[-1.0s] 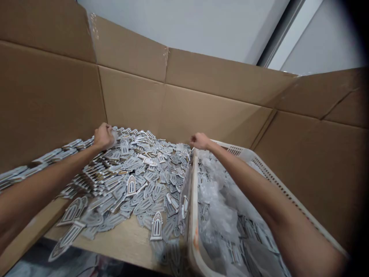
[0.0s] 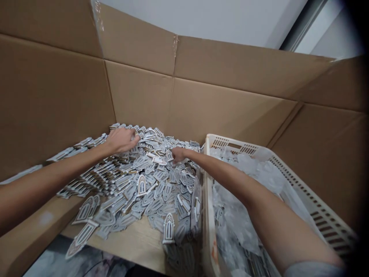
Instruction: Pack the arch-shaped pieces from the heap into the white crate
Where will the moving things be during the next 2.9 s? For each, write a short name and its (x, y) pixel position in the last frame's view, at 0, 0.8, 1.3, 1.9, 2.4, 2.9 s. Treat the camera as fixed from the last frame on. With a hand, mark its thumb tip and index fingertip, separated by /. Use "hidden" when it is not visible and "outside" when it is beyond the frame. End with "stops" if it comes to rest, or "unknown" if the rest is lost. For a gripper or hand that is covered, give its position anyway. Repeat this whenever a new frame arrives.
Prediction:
crumpled translucent plastic sheet: (133, 138) (221, 149) (245, 166) hidden hidden hidden
left hand: (139, 136)/(133, 137) (214, 143)/(220, 141) (243, 170)/(240, 165) (260, 217)/(258, 198) (251, 187)/(244, 182) (272, 240)/(251, 221)
right hand: (174, 165)/(175, 161) (254, 171)/(251, 169) (312, 219)/(302, 213) (295, 196)/(286, 190) (303, 237)/(287, 221) (273, 231)/(255, 199)

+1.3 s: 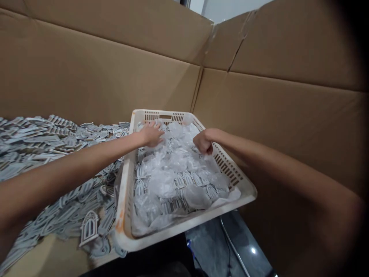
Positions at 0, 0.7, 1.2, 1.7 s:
left hand: (164, 141)/(165, 136) (172, 174)/(175, 159) (169, 153)/(167, 150) (174, 189)/(167, 181)
right hand: (206, 159)/(202, 157) (194, 148)/(192, 145) (201, 173)/(196, 166) (187, 178)/(176, 161)

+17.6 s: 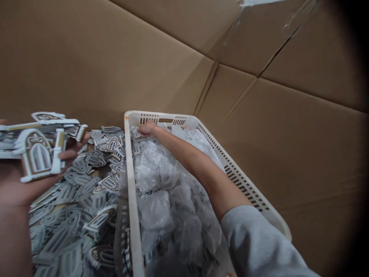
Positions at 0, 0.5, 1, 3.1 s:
right hand: (140, 134)/(142, 134) (135, 133)/(138, 136) (135, 137)/(133, 135) (136, 123)/(140, 129)

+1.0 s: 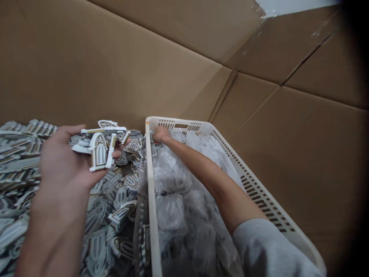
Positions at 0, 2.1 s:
left hand: (93, 130)/(106, 121) (89, 130)/(89, 132)
right hand: (153, 140)/(153, 138) (155, 128)/(158, 133)

